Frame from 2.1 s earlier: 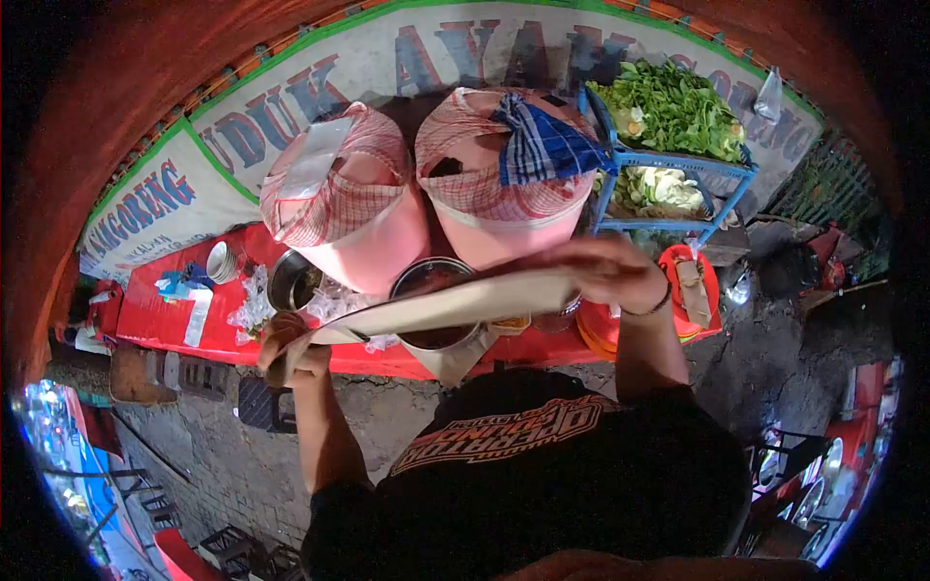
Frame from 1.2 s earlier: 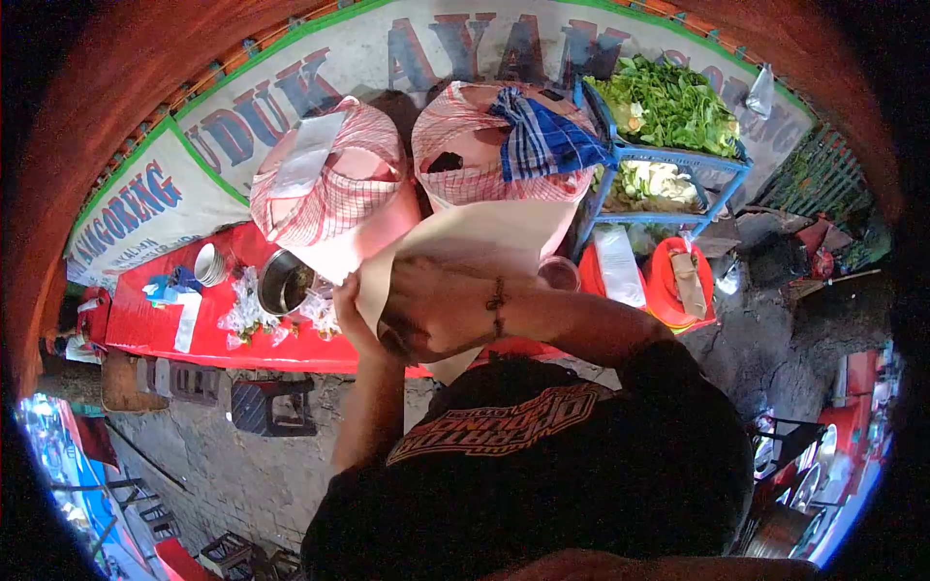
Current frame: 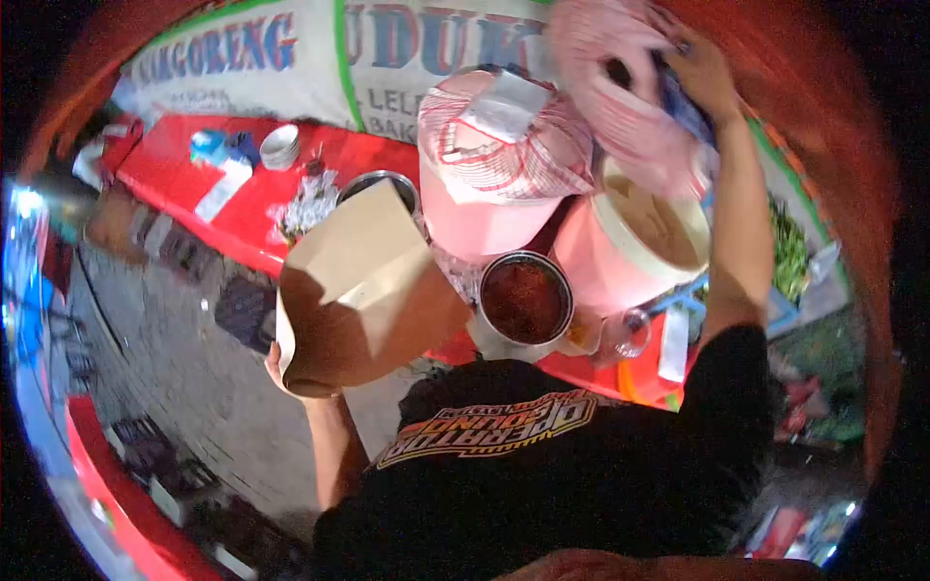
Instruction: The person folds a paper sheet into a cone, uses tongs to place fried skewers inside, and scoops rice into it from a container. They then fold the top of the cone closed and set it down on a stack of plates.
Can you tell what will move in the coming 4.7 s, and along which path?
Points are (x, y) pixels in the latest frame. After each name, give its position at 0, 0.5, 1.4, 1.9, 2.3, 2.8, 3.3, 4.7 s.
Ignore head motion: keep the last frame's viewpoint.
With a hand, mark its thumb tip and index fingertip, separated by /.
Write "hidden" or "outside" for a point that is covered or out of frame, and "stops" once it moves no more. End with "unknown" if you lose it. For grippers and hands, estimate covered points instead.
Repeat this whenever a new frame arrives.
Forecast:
brown wrapping paper sheet: (363, 290) (345, 259) (677, 169) (660, 165) (655, 169) (657, 168) (654, 168) (670, 161)
lid wrapped in red checkered cloth with blue towel: (632, 94) (511, 127) stops
portion of white rice: hidden hidden hidden hidden hidden hidden (647, 241) (637, 148)
left hand: (273, 347)/(295, 307) (292, 274)/(327, 239) (634, 116)/(657, 107) (613, 118)/(633, 112) (606, 122)/(629, 115) (616, 118)/(641, 116) (605, 122)/(619, 118) (615, 129)/(631, 123)
right hand: (666, 52)/(664, 31) (590, 69)/(587, 57) (657, 217)/(656, 206) (640, 208)/(639, 201) (631, 247)/(631, 243) (636, 230)/(634, 225) (668, 249)/(660, 246) (655, 253)/(645, 243)

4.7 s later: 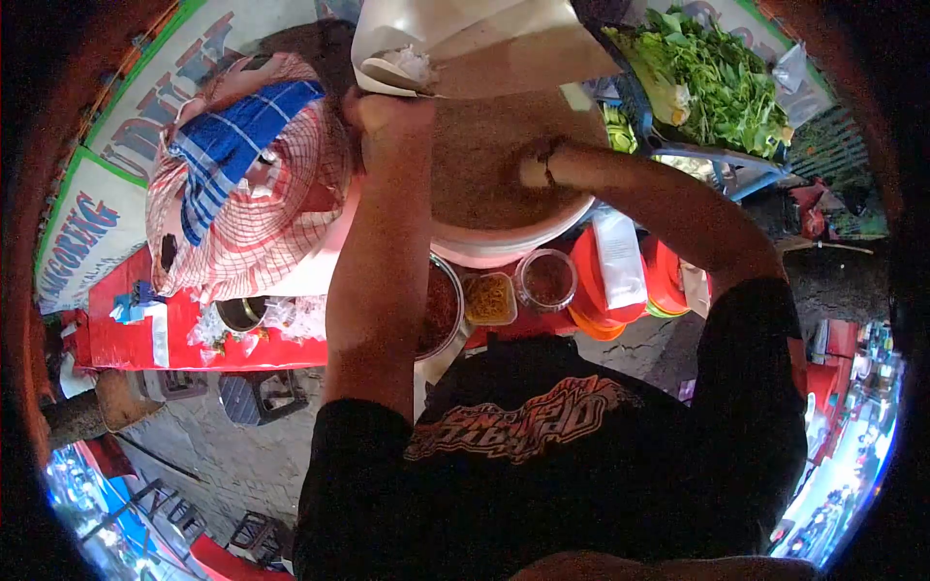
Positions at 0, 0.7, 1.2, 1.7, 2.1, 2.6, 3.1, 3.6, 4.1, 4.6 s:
brown wrapping paper sheet: (472, 46) (447, 49) (453, 50) (506, 85) (508, 95) (475, 55) (470, 59) (418, 45) (409, 38) (396, 42)
white rice paddle: hidden (518, 151) (498, 34) (462, 73) (439, 85) (487, 176) hidden hidden hidden hidden
portion of white rice: (407, 65) (442, 55) (476, 46) (437, 103) (434, 107) (394, 54) (390, 65) (389, 63) (383, 62) (376, 61)
left hand: (355, 71)/(375, 43) (334, 79)/(359, 45) (332, 69)/(360, 35) (361, 100)/(407, 56) (355, 110)/(407, 53) (345, 66)/(383, 25) (320, 81)/(363, 39) (336, 75)/(370, 37) (333, 72)/(368, 35) (334, 73)/(358, 38)
right hand: (531, 172)/(512, 163) (535, 154)/(544, 148) (552, 34)/(541, 34) (538, 34)/(497, 27) (517, 33)/(470, 30) (530, 133)/(470, 125) (494, 199)/(492, 192) (493, 221)/(491, 213) (498, 208)/(489, 201) (566, 131)/(560, 127)

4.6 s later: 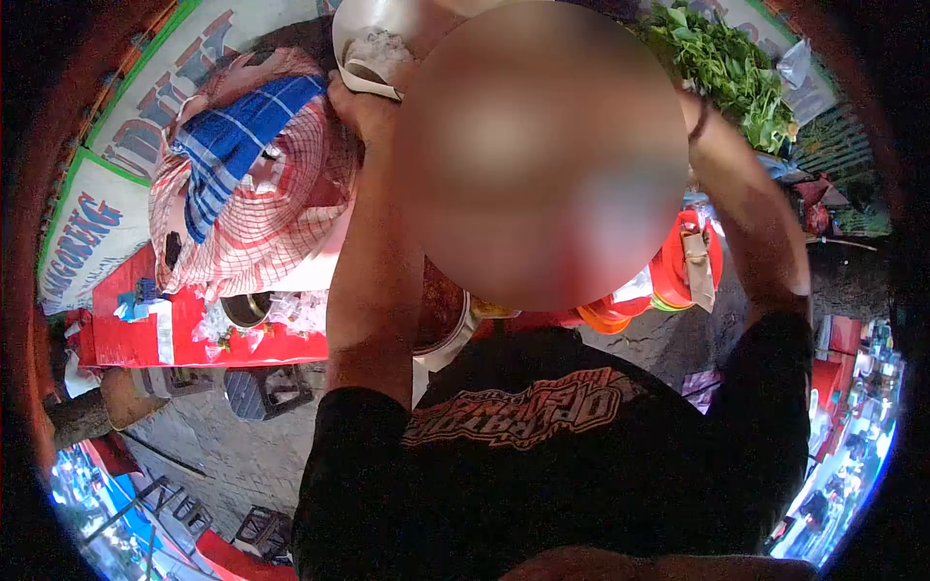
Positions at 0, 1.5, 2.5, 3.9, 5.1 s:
brown wrapping paper sheet: (400, 36) (488, 38) (485, 51) (364, 382) (281, 348)
lid wrapped in red checkered cloth with blue towel: (256, 171) (256, 171) (256, 171) (211, 172) (494, 133)
portion of white rice: (379, 55) hidden hidden (275, 393) (256, 394)
left hand: (337, 67)/(360, 32) (383, 99)/(424, 66) (374, 99)/(417, 59) (191, 311)/(219, 240) (304, 376)/(348, 318)
right hand: (572, 125)/(566, 121) (471, 111)/(434, 67) (560, 93)/(510, 85) (189, 177)/(176, 128) (465, 116)/(482, 116)

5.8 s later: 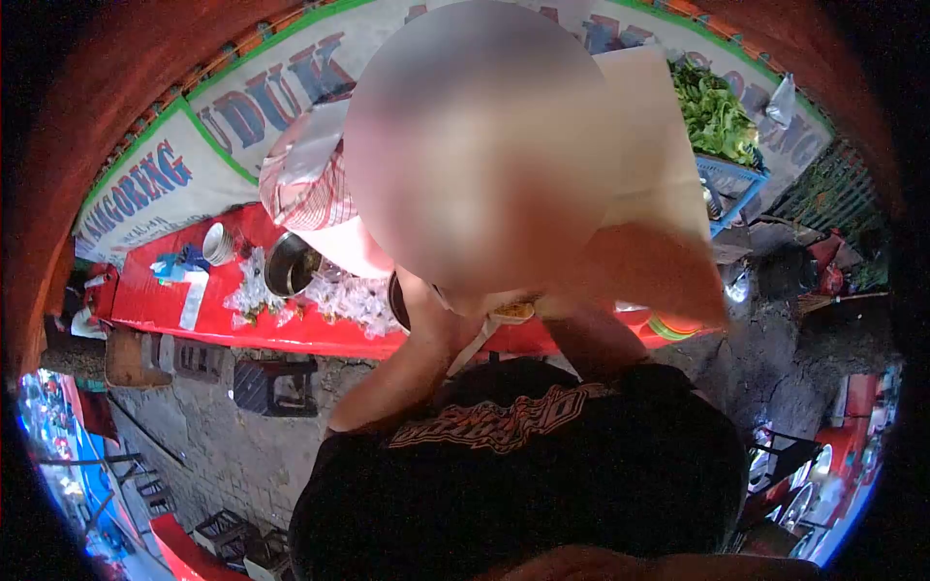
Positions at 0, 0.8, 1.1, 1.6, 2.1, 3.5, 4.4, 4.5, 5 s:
brown wrapping paper sheet: (567, 196) (458, 128) (462, 130) (477, 123) (540, 111) (360, 202) (543, 248) (544, 267) (535, 283)
lid wrapped in red checkered cloth with blue towel: (535, 157) (585, 169) stops
portion of white rice: hidden hidden hidden hidden hidden hidden (505, 269) (520, 283) hidden
left hand: (395, 236)/(442, 195) (407, 228)/(399, 188) (409, 228)/(407, 194) (456, 231)/(436, 181) (477, 252)/(463, 198) (325, 224)/(355, 137) (415, 214)/(445, 166) (458, 233)/(470, 196) (492, 306)/(518, 257)
right hand: (431, 241)/(451, 198) (450, 226)/(457, 206) (452, 227)/(459, 205) (464, 230)/(510, 162) (525, 232)/(483, 187) (436, 246)/(397, 220) (507, 296)/(531, 119) (524, 264)/(535, 106) (536, 241)/(538, 72)

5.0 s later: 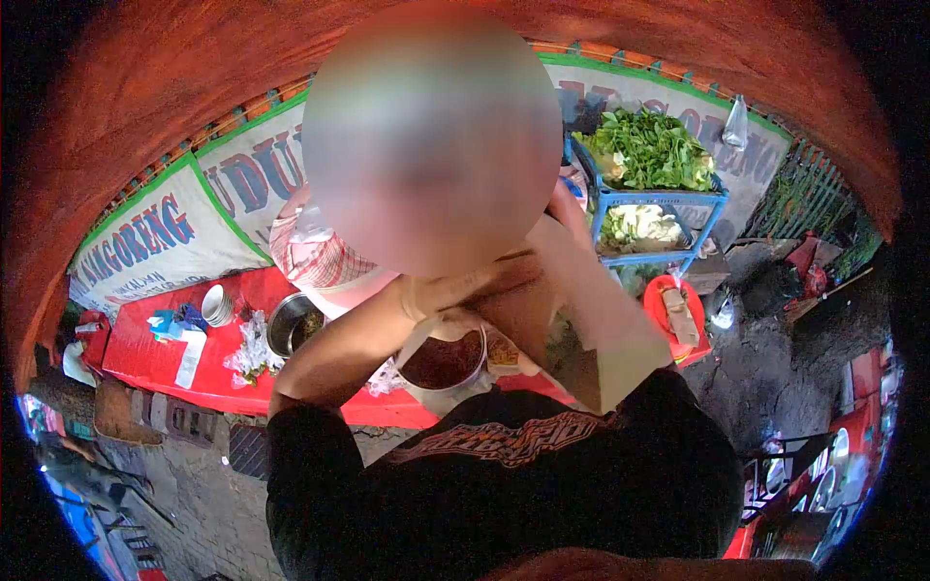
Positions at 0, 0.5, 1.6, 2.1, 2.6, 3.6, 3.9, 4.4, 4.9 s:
brown wrapping paper sheet: (538, 283) (531, 211) (492, 251) (456, 268) (502, 261) (489, 264) (487, 259) (478, 275) (463, 282)
left hand: (505, 314)/(525, 262) (438, 183)/(468, 178) (455, 145)/(458, 150) (484, 185)/(488, 188) (455, 302)/(455, 206) (512, 324)/(462, 221) (506, 321)/(462, 233) (495, 321)/(462, 255) (474, 344)/(440, 256)
right hand: (536, 248)/(526, 135) (498, 258)/(509, 188) (481, 297)/(480, 237) (466, 311)/(457, 264) (464, 299)/(480, 242) (491, 291)/(468, 236) (495, 276)/(479, 218) (544, 237)/(549, 156) (454, 326)/(445, 264)

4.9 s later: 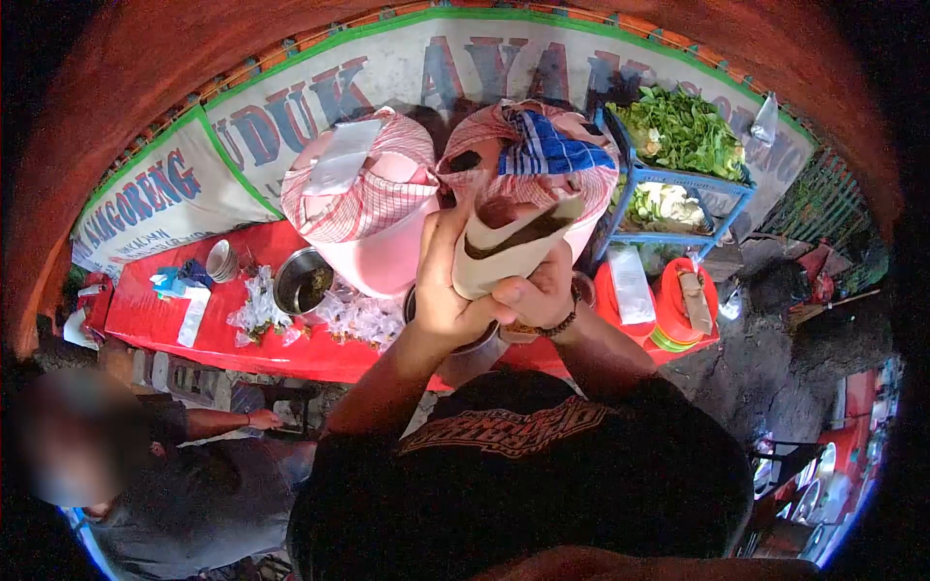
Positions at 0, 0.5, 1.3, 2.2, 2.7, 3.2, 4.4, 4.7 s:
brown wrapping paper sheet: (506, 247) (499, 240) (504, 329) (506, 350) (493, 353) (491, 365) (512, 343) (506, 347)
left hand: (513, 315)/(475, 216) (513, 303)/(483, 218) (495, 313)/(491, 308) (490, 330)/(495, 319) (475, 323)/(487, 314) (453, 333)/(462, 322) (488, 324)/(510, 318) (484, 315)/(500, 314)
right hand: (498, 295)/(489, 225) (513, 272)/(525, 187) (512, 316)/(510, 304) (522, 328)/(511, 315) (511, 308)/(506, 315) (502, 290)/(497, 283) (517, 317)/(514, 312) (542, 282)/(526, 273)

